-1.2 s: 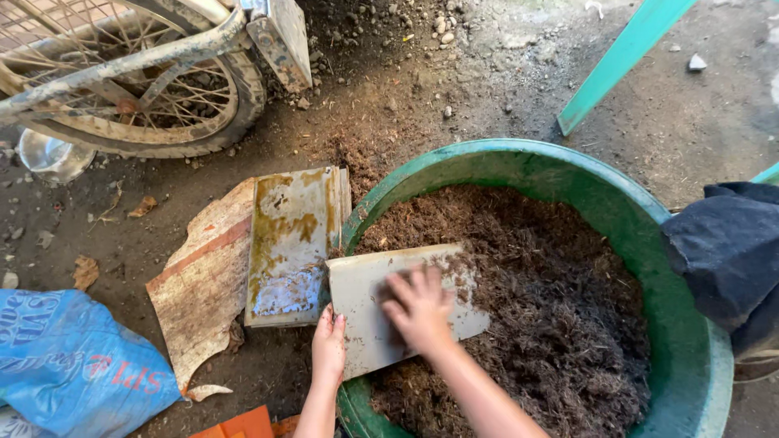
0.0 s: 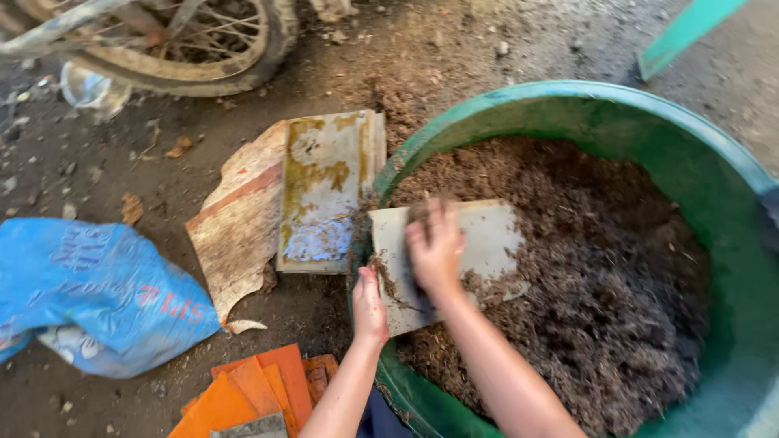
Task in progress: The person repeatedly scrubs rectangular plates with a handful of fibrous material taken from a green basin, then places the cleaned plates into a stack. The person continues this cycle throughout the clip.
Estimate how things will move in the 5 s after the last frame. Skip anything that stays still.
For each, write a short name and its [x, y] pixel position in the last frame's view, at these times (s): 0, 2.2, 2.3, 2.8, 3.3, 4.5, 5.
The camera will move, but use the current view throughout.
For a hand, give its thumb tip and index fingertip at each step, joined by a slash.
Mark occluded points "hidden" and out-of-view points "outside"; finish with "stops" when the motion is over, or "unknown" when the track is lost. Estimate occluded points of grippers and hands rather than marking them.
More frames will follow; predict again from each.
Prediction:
grey rectangular plate: [446, 265] outside outside [260, 398] stops
brown-stained rectangular plate: [324, 190] [324, 190] [324, 190] [324, 190] [325, 190] [198, 183] [384, 231]
handful of brown fiber: [424, 229] hidden [536, 238] [538, 241] [534, 245] [532, 253] [493, 278]
left hand: [362, 268]/[373, 261] outside outside [293, 251]/[289, 254] [282, 251]/[283, 257] [52, 247]/[51, 247] [301, 181]/[301, 174]

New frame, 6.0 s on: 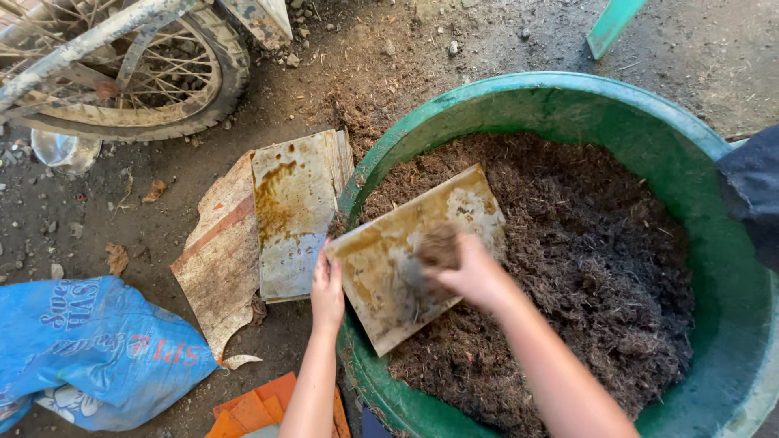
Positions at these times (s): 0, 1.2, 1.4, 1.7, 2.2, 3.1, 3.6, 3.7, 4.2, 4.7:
handful of brown fiber: [439, 248] [486, 186] [455, 204] [487, 194] [458, 212] [479, 178] [481, 238] [484, 246] [500, 287] [515, 326]
left hand: [334, 257]/[327, 242] [341, 275]/[321, 263] [343, 274]/[323, 262] [346, 274]/[326, 262] [347, 271]/[325, 258] [346, 276]/[326, 264] [344, 274]/[324, 262] [345, 274]/[324, 262] [352, 268]/[332, 256] [358, 261]/[337, 245]
right hand: [424, 276]/[436, 237] [466, 196]/[466, 173] [443, 219]/[438, 197] [471, 205]/[469, 196] [459, 212]/[460, 202] [465, 181]/[466, 173] [461, 248]/[458, 224] [490, 234]/[496, 210] [517, 263]/[559, 222] [497, 328]/[514, 286]

